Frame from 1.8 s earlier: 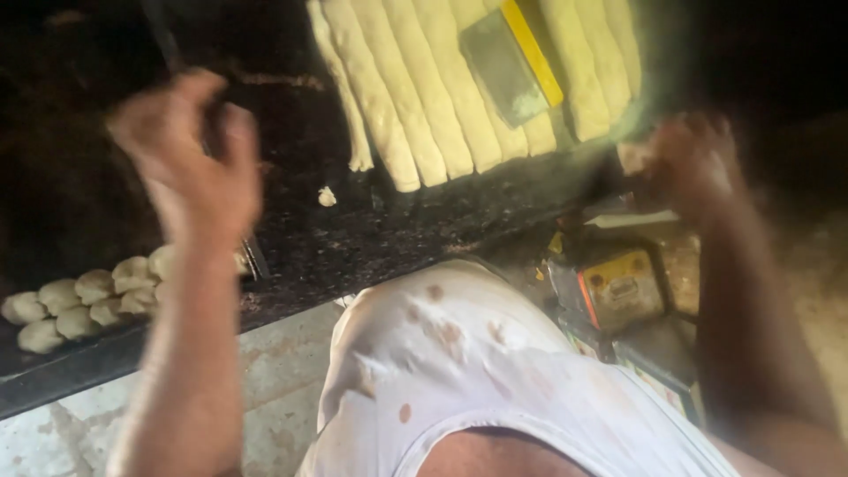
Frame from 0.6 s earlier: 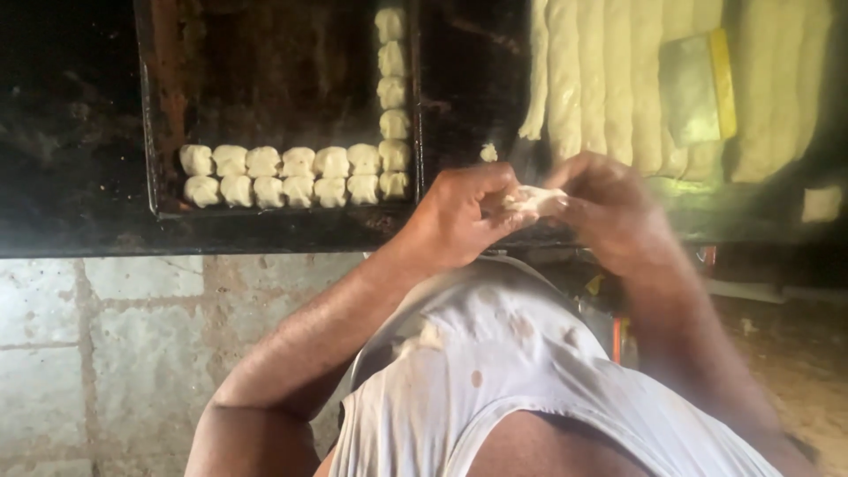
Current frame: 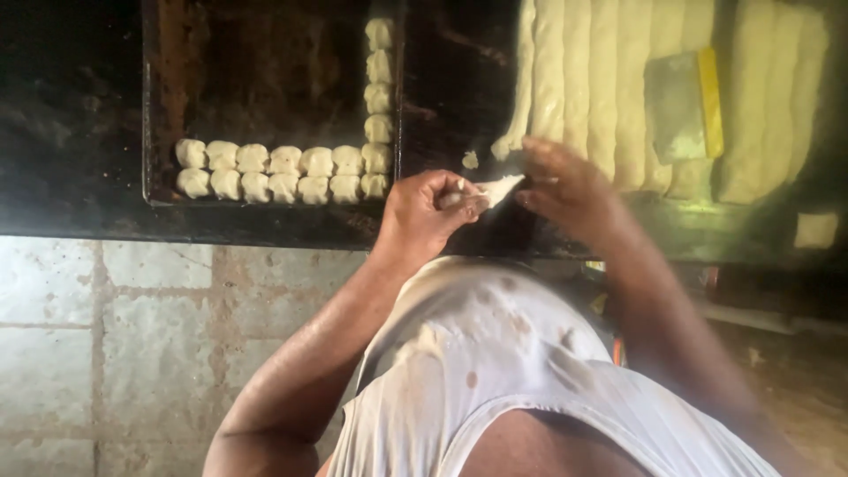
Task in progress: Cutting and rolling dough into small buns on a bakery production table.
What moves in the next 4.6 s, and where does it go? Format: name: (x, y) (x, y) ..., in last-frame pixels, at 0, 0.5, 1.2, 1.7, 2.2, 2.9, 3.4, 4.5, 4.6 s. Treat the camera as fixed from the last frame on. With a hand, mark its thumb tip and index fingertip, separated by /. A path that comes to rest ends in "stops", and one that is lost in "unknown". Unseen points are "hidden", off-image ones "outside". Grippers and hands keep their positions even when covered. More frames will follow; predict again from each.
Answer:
small dough piece: (493, 191) (505, 203) (490, 204) (505, 198) (391, 16) stops
small dough piece: (815, 231) (815, 231) (815, 231) (815, 231) (815, 231) (815, 231) (796, 210) (534, 200) (556, 208)
left hand: (484, 205)/(474, 199) (504, 209)/(510, 192) (493, 200)/(462, 136) (361, 149)/(325, 91) (391, 45)/(376, 8) (397, 11)/outside outside (524, 195)/(533, 181) (537, 197)/(541, 192)
right hand: (523, 191)/(520, 147) (517, 189)/(520, 179) (499, 208)/(492, 176) (513, 217)/(516, 182) (470, 24)/(460, 5) (603, 231)/(599, 215) (833, 196)/(824, 182) (532, 228)/(542, 219) (552, 214)/(553, 209)

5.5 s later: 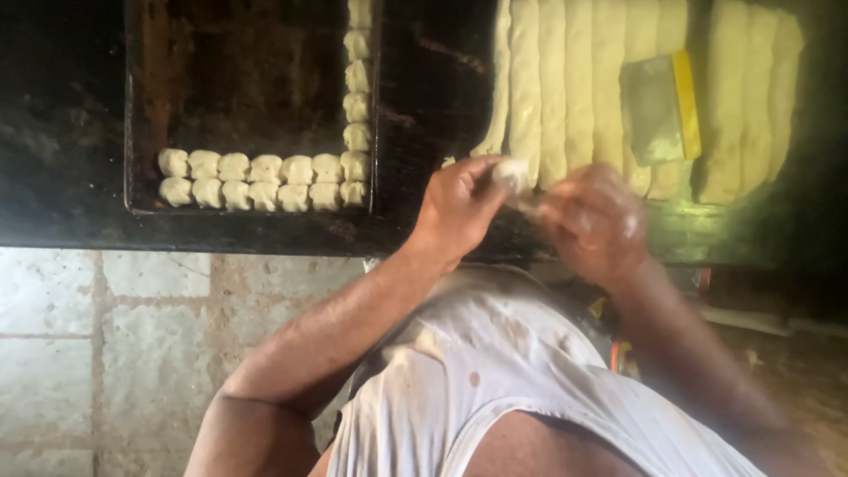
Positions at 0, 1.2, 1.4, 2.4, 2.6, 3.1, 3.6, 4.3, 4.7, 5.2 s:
dough scraper with yellow handle: (661, 109) (661, 109) (661, 109) (696, 80) (714, 83) (605, 34) stops
small dough piece: (513, 179) (382, 9) outside stops
long dough strip: (672, 93) (672, 93) (672, 93) (672, 93) (672, 93) hidden hidden (653, 233) (650, 204) (681, 199)
left hand: (513, 187)/(520, 169) (349, 128)/(347, 103) (360, 83)/(354, 59) (423, 17)/(422, 7) (496, 117)/(502, 96) (578, 193)/(572, 172) (676, 187)/(700, 144) (530, 223)/(520, 218) (547, 218)/(533, 202) (597, 215)/(586, 201)
right hand: (536, 209)/(539, 204) outside (457, 25)/(459, 4) (695, 88)/(698, 42) (663, 60)/(688, 43) unknown

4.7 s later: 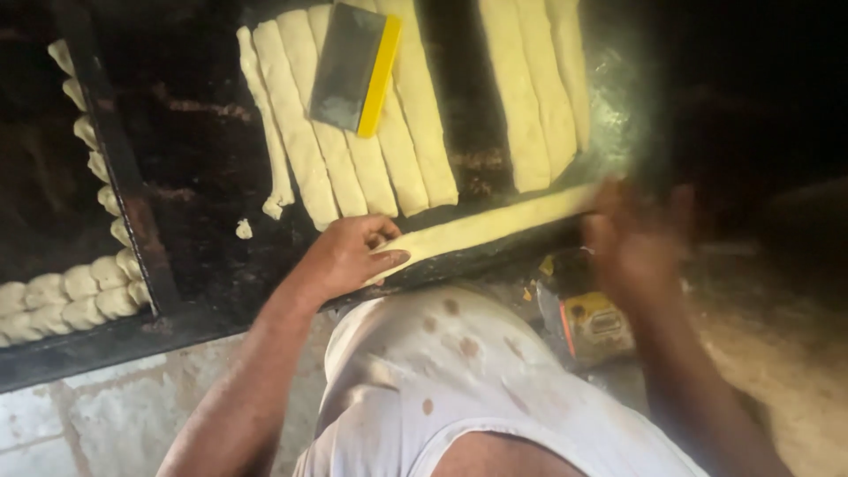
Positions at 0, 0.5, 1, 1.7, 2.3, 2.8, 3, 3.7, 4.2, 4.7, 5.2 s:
dough scraper with yellow handle: (355, 69) (355, 69) (355, 69) (355, 69) (355, 69) (442, 104) (493, 125) (472, 229) (542, 192) (653, 178) (714, 138)
long dough strip: (490, 225) (523, 209) (511, 209) (508, 205) (474, 209) (478, 215) (478, 215) (478, 215) hidden hidden hidden
left hand: (406, 257)/(394, 241) (454, 241)/(446, 226) (447, 232)/(440, 220) (439, 232)/(427, 202) (394, 241)/(388, 230) (404, 239)/(394, 219) (406, 236)/(394, 226) (395, 237)/(387, 222) (391, 232)/(388, 217) (410, 223)/(408, 209) (415, 224)/(411, 207)
right hand: (606, 218)/(620, 177) (560, 223)/(568, 186) (519, 233)/(525, 196) (475, 253)/(481, 216) (459, 240)/(452, 218) unknown

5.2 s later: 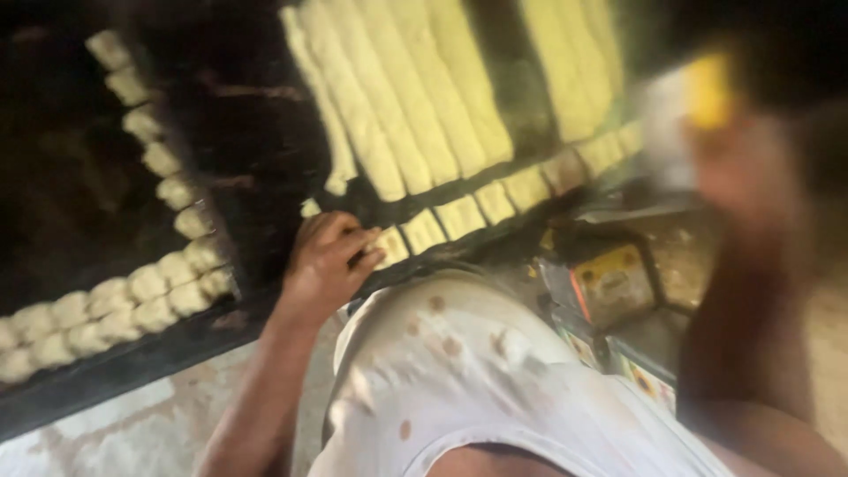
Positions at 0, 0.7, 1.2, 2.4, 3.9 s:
dough scraper with yellow handle: (686, 122) (443, 55) stops
small dough piece: (388, 248) (374, 211) (352, 232) (222, 231) (302, 255)
left hand: (379, 248)/(373, 230) (354, 244)/(346, 205) (317, 240)/(318, 231) (233, 242)/(212, 213) (127, 283)/(77, 254)
right hand: (612, 62)/(645, 23) (365, 219)/(357, 210) (363, 239)/(359, 232) (332, 225)/(328, 208) (333, 240)/(329, 207)

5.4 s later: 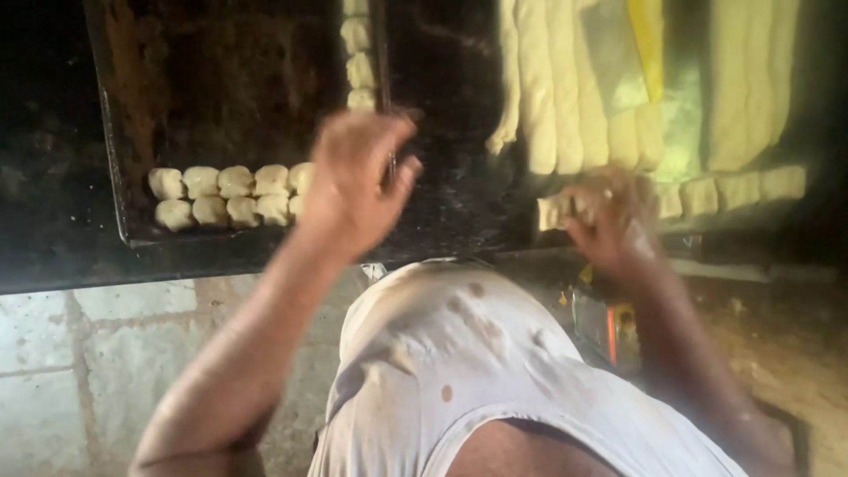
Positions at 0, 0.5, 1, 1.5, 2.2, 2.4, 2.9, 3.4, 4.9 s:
small dough piece: (555, 212) (393, 165) (405, 200) (422, 196) (441, 191) (436, 210) (415, 198) (445, 206) hidden
left hand: (412, 163)/(402, 123) (402, 174)/(399, 156) (400, 202)/(405, 190) (420, 201)/(438, 186) (435, 214)/(411, 198) (433, 211)/(436, 205) (417, 204)/(418, 198) (304, 188)/(279, 147) (320, 145)/(316, 141)
right hand: (570, 217)/(575, 192) (458, 150)/(466, 139) (431, 216)/(420, 201) (437, 205)/(433, 190) (458, 178)/(456, 173) (445, 189)/(449, 181) (422, 194)/(407, 179) (455, 195)/(457, 174) (529, 187)/(527, 178)

